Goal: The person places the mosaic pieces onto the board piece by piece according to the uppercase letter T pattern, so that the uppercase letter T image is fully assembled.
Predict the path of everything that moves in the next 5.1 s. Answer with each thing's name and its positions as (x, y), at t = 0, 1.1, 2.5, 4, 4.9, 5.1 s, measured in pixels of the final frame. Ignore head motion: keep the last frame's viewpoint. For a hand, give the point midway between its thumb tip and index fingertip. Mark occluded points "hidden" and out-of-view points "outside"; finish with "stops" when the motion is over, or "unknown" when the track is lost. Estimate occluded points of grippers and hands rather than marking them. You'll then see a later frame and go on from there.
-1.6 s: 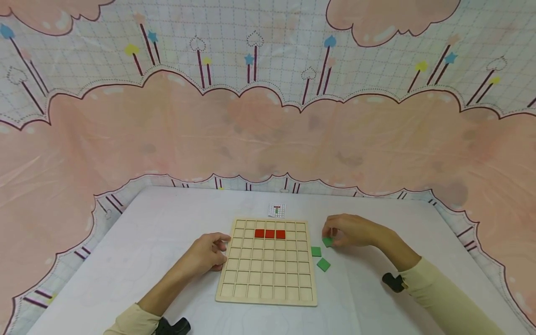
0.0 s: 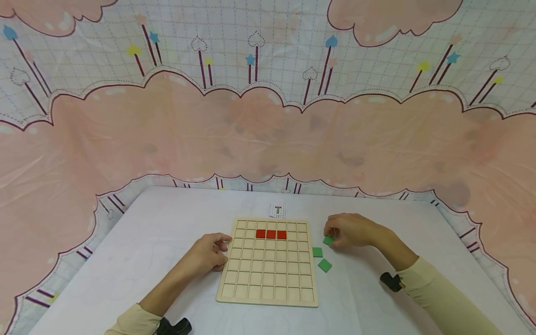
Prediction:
green square tile: (328, 241) (318, 237) (294, 235) (273, 243) stops
right hand: (323, 243) (312, 238) (288, 237) (267, 244) stops

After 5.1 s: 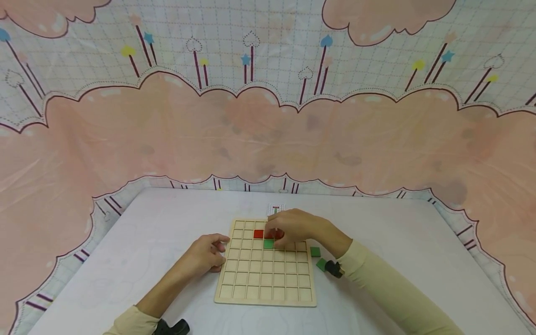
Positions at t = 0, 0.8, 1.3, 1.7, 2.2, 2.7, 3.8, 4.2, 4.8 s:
right hand: (265, 243) (281, 240) (291, 242) (299, 243) (308, 250) stops

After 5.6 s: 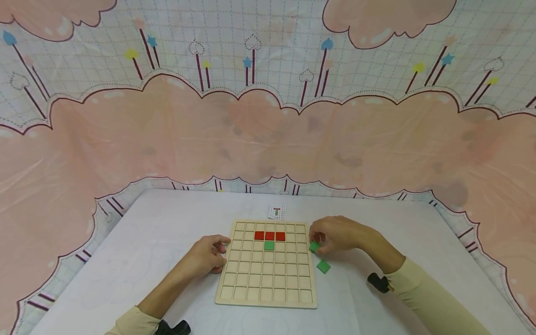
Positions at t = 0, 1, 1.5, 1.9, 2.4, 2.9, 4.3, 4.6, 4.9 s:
green square tile: (314, 247) (299, 246) (292, 248) (287, 249) (283, 250) (279, 253) (270, 256) stops
right hand: (308, 249) (292, 249) (285, 250) (280, 252) (276, 253) (272, 254) (264, 257) stops

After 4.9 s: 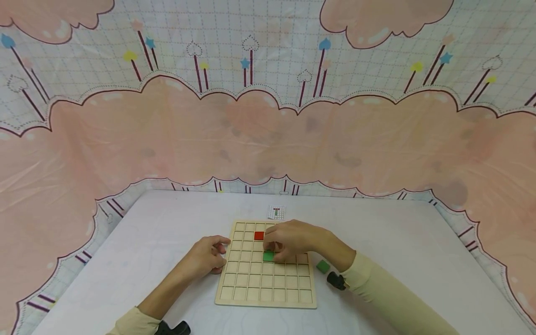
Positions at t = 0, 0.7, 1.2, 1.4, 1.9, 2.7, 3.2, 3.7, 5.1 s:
right hand: (266, 256) (279, 253) (288, 254) (292, 255) (302, 256) (313, 264) (317, 264) stops

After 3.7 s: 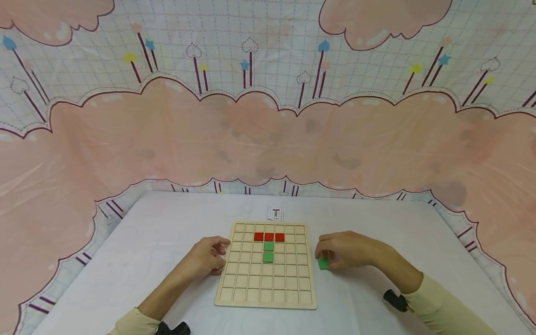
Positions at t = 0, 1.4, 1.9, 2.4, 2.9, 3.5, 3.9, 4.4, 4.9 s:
green square tile: (323, 263) (323, 262) (321, 261) (317, 259) (309, 256) (297, 253) (291, 254) (284, 257) (277, 261)
right hand: (317, 263) (319, 263) (317, 262) (313, 260) (305, 257) (292, 257) (285, 258) (279, 258) (271, 262)

